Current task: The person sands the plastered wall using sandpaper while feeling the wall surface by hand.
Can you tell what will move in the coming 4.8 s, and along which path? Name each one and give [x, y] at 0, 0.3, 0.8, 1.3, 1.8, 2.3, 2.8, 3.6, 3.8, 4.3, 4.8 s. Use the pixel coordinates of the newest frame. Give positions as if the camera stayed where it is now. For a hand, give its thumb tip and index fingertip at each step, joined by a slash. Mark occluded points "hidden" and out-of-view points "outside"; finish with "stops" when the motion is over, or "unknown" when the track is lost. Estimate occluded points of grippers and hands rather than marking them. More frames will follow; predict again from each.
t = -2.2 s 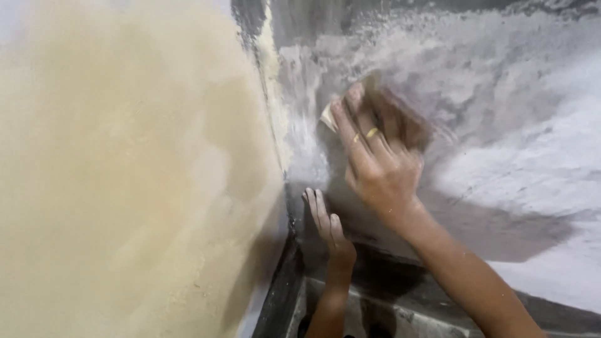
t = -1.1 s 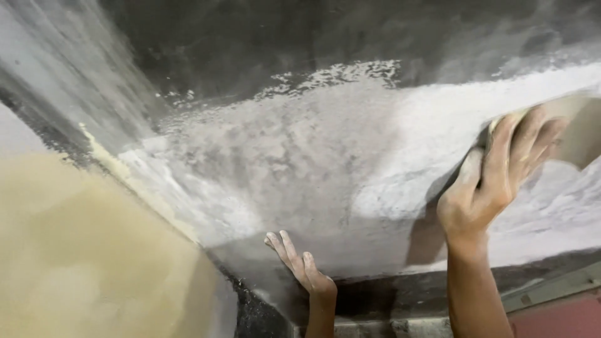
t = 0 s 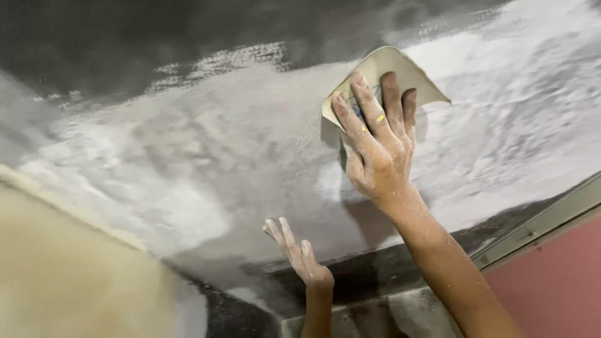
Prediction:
sheet of sandpaper: [385, 89] [530, 54] outside outside [367, 43] [82, 180] [29, 194] [99, 161] [157, 86] [257, 65] [282, 126]
left hand: [301, 243]/[280, 220] [348, 232]/[327, 208] [424, 222]/[404, 200] [381, 229]/[357, 209] [294, 237]/[273, 218] [245, 250]/[233, 229] [208, 255]/[187, 238] [209, 253]/[186, 235] [217, 248]/[191, 231] [239, 240]/[214, 223] [256, 226]/[227, 209]
right hand: [350, 126]/[337, 100] [467, 100]/[464, 70] outside [532, 53]/[545, 8] [336, 94]/[326, 53] [103, 205]/[36, 212] [53, 218]/outside [108, 180]/[65, 173] [147, 148]/[101, 138] [234, 110]/[195, 93] [284, 139]/[264, 123]

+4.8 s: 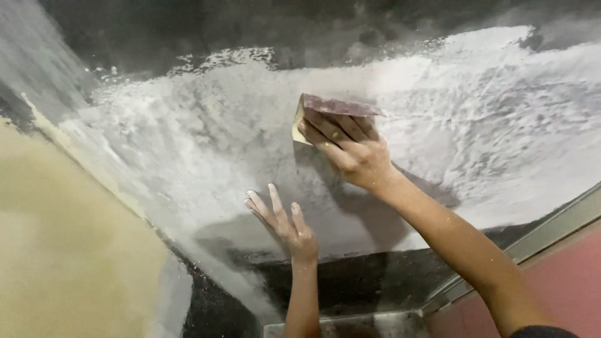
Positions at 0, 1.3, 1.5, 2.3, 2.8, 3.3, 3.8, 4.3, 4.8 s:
sheet of sandpaper: [333, 115] [535, 95] [521, 120] [600, 118] outside outside outside [598, 180] outside
left hand: [292, 206]/[270, 187] [407, 215]/[393, 193] [426, 209]/[416, 187] [421, 214]/[421, 196] [439, 214]/[430, 198] [495, 220]/[484, 204] [501, 228]/[492, 210] [488, 230]/[488, 212] [460, 235]/[446, 213]
right hand: [332, 127]/[320, 111] [507, 121]/[502, 101] [513, 133]/[505, 115] [566, 138]/[564, 120] outside outside outside [567, 197]/[564, 183] [591, 176]/outside

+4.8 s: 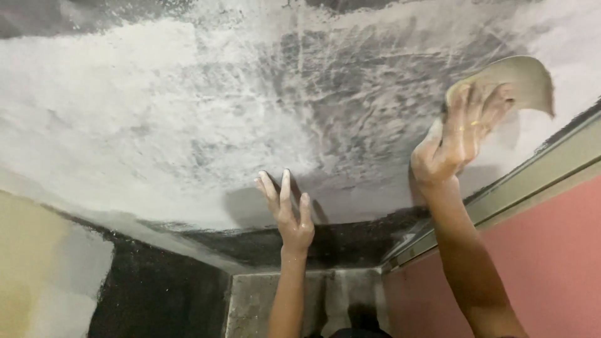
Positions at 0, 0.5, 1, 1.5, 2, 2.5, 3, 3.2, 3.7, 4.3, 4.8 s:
sheet of sandpaper: [502, 87] [322, 133] [359, 76] [290, 116] [313, 84] [287, 80] [249, 116] [254, 96] [236, 83] [194, 98] [157, 92]
left hand: [306, 195]/[288, 173] [257, 195]/[239, 172] [219, 189]/[202, 166] [216, 190]/[201, 169] [222, 191]/[209, 170] [215, 194]/[196, 173] [193, 210]/[177, 188] [179, 216]/[167, 194] [177, 193]/[162, 172] [156, 195]/[149, 174] [133, 199]/[139, 179]
right hand: [428, 124]/[429, 97] [319, 142]/[304, 131] [327, 108]/[323, 81] [280, 131]/[268, 117] [288, 116]/[283, 88] [257, 114]/[254, 91] [233, 145]/[222, 132] [234, 130]/[218, 114] [221, 120]/[208, 96] [183, 129]/[157, 119] [156, 105]/[132, 91]

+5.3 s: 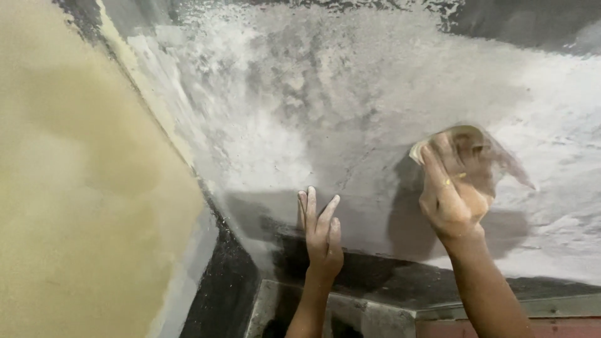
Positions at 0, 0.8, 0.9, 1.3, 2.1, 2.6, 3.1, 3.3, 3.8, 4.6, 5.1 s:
sheet of sandpaper: [467, 150] [395, 142] [359, 158] [328, 145] [262, 119] [187, 153] [159, 140] [155, 132] [217, 192] [248, 206] [297, 195]
left hand: [331, 220]/[335, 199] [305, 218]/[303, 197] [298, 217]/[295, 194] [283, 217]/[278, 196] [264, 221]/[258, 200] [243, 221]/[229, 203] [234, 220]/[216, 200] [233, 221]/[216, 202] [242, 235]/[225, 216] [242, 238]/[227, 221] [251, 239]/[235, 219]
right hand: [423, 164]/[409, 151] [375, 153]/[367, 138] [341, 167]/[322, 158] [306, 160]/[290, 153] [245, 140]/[222, 125] [184, 170]/[157, 160] [154, 172]/[127, 160] [154, 152]/[121, 139] [221, 217]/[205, 206] [253, 225]/[237, 214] [281, 204]/[263, 194]

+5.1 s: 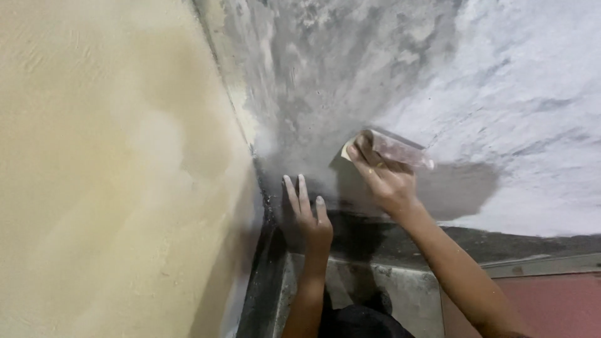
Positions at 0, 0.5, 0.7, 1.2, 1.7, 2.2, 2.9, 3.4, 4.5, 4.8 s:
sheet of sandpaper: [387, 150] [421, 165] [427, 173] [507, 166] [484, 177] [494, 189] [578, 191] [579, 195] [592, 207] [568, 223]
left hand: [318, 199]/[301, 177] [351, 196]/[337, 173] [368, 191]/[352, 167] [397, 190]/[384, 168] [431, 192]/[423, 167] [448, 200]/[439, 177] [474, 207]/[465, 186] [486, 209]/[480, 186] [517, 217]/[519, 194] [523, 220]/[521, 198]
right hand: [365, 160]/[349, 148] [393, 176]/[385, 165] [408, 178]/[399, 169] [469, 171]/[466, 158] [470, 179]/[469, 167] [471, 195]/[466, 184] [536, 188]/[547, 177] [544, 199]/[548, 181] [557, 210]/[565, 200] [550, 221]/[556, 212]

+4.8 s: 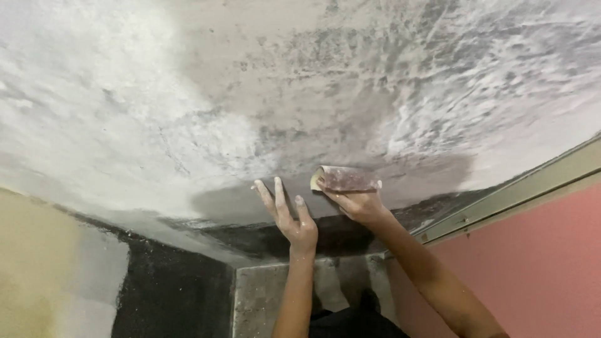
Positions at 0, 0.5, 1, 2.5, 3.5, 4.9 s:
sheet of sandpaper: [345, 180] [386, 171] [446, 160] [564, 169] [575, 179] [470, 210]
left hand: [297, 195]/[279, 178] [324, 202]/[317, 179] [362, 203]/[354, 182] [471, 208]/[473, 187] [469, 217]/[476, 196] [395, 244]/[383, 225]
right hand: [334, 184]/[326, 176] [375, 181]/[361, 176] [420, 176]/[421, 179] [541, 177]/[543, 163] [534, 196]/[544, 181] [454, 217]/[447, 206]

